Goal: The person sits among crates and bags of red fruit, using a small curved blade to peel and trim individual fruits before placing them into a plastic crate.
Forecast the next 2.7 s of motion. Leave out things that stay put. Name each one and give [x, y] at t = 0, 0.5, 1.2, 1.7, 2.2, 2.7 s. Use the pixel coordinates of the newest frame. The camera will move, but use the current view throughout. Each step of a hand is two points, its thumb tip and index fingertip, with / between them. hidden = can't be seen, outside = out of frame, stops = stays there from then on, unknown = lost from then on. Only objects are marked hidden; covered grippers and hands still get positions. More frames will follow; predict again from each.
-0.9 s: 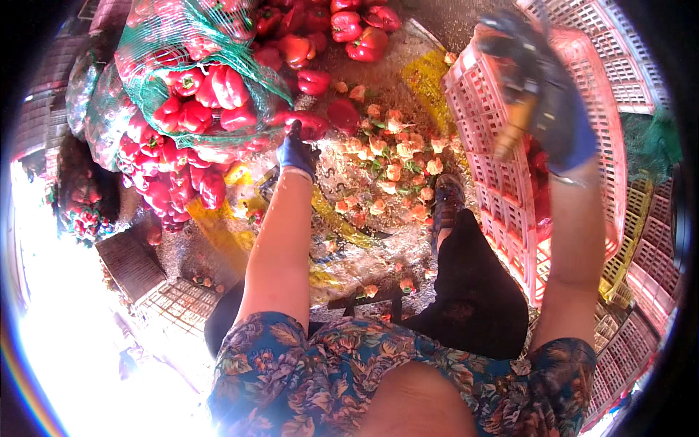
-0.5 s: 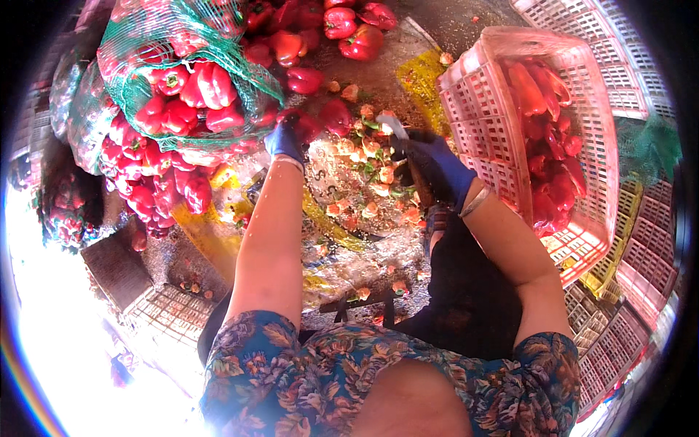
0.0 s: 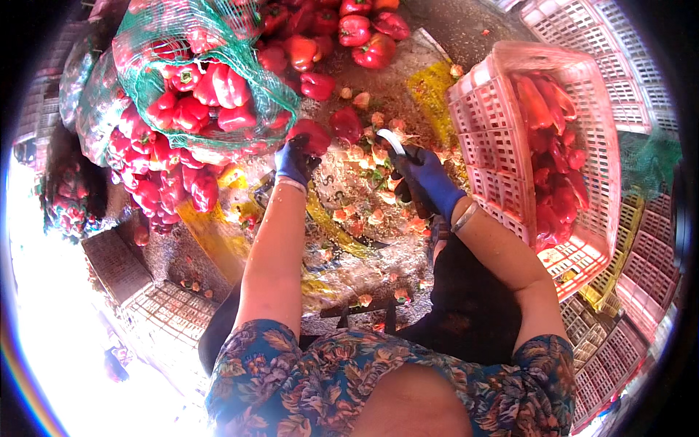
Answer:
red bell pepper: [310, 138] [345, 176] [316, 125] [383, 150] [381, 149] [371, 159]
small curved knife with wooden handle: [402, 155] [395, 156] [398, 171] [414, 122] [464, 134] [410, 143]
left hand: [306, 134]/[303, 133] [352, 186]/[323, 166] [310, 139]/[296, 120] [362, 143]/[366, 125] [333, 141]/[358, 125] [353, 135]/[365, 120]
right hand: [395, 154]/[393, 156] [389, 158]/[383, 154] [398, 179]/[399, 177] [391, 152]/[392, 121] [438, 126]/[436, 108] [393, 178]/[386, 128]

